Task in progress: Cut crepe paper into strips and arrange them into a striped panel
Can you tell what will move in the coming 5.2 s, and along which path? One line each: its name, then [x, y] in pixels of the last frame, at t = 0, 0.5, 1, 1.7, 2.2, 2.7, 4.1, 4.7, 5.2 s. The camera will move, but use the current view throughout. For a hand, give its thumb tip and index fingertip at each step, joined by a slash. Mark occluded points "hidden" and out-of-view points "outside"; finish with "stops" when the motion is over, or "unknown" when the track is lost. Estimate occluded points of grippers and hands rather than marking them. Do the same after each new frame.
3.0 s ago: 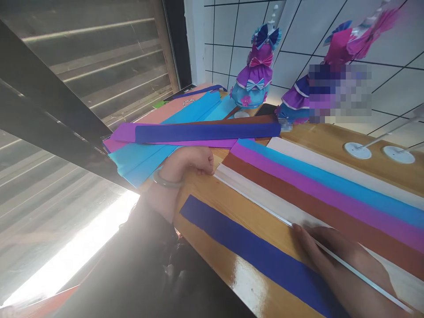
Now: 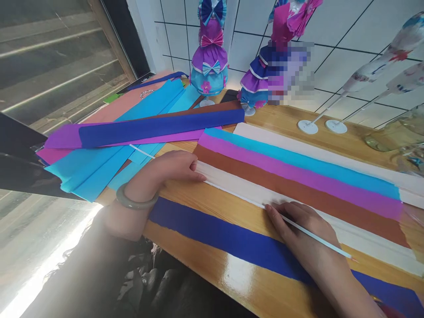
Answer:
left hand: [205, 178]/[190, 172] [205, 178]/[190, 172] [205, 177]/[191, 171] [203, 178]/[191, 172] [200, 179]/[191, 173] [211, 182]/[205, 180] [264, 205]/[258, 203] [267, 205]/[257, 199] [267, 205]/[257, 199]
right hand: [270, 209]/[272, 212] [269, 209]/[272, 213] [269, 208]/[275, 216] [270, 209]/[276, 219] [272, 209]/[278, 222] [269, 211]/[274, 217] [272, 210]/[281, 221] [279, 210]/[282, 213] [280, 212]/[285, 219]

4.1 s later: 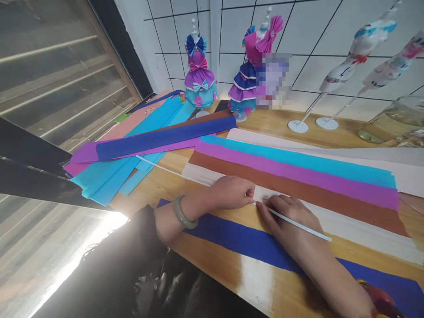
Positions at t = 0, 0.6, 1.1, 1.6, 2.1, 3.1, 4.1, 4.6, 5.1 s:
left hand: [254, 201]/[249, 199] [258, 201]/[249, 197] [257, 201]/[250, 197] [258, 201]/[250, 196] [257, 201]/[249, 197] [257, 201]/[250, 197] [280, 206]/[281, 207] [281, 206]/[279, 208] [279, 206]/[277, 209]
right hand: [262, 205]/[271, 215] [269, 204]/[273, 208] [270, 206]/[276, 214] [281, 207]/[288, 215] [285, 211]/[291, 217] [284, 211]/[289, 219] [288, 212]/[292, 221] [300, 213]/[302, 210] [334, 222]/[339, 230]

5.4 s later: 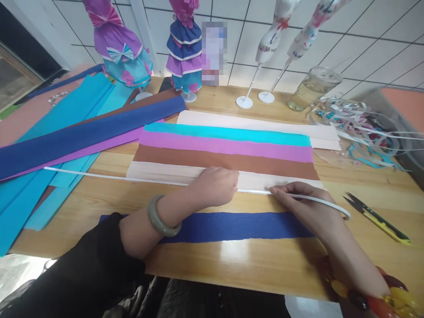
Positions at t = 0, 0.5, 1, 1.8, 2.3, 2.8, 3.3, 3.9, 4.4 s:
thin white tape strip: [187, 185] [186, 185] [185, 184] [195, 186] [197, 185] [194, 185] [194, 185] [193, 184] [190, 183]
left hand: [235, 185]/[233, 188] [235, 186]/[233, 188] [236, 186]/[233, 188] [275, 189]/[274, 188] [277, 189]/[279, 183] [276, 190]/[280, 182] [286, 193]/[280, 180] [280, 191]/[278, 176] [280, 191]/[280, 177]
right hand: [273, 191]/[279, 195] [272, 190]/[278, 196] [273, 190]/[277, 195] [277, 190]/[276, 190] [286, 194]/[284, 191] [305, 193]/[309, 200] [331, 197]/[330, 200] [330, 196]/[323, 198] [326, 193]/[324, 199]

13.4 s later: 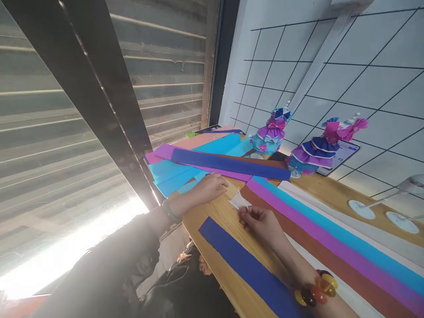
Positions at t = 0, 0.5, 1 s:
left hand: [227, 188]/[229, 188] [230, 200]/[229, 200] [229, 197]/[229, 195]

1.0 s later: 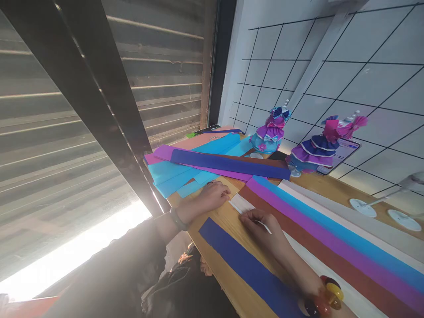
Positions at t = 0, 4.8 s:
navy blue crepe paper strip: [242, 264] [279, 284]
left hand: [228, 197]/[229, 195] [238, 211]/[243, 196]
right hand: [245, 217]/[243, 225] outside/[344, 305]

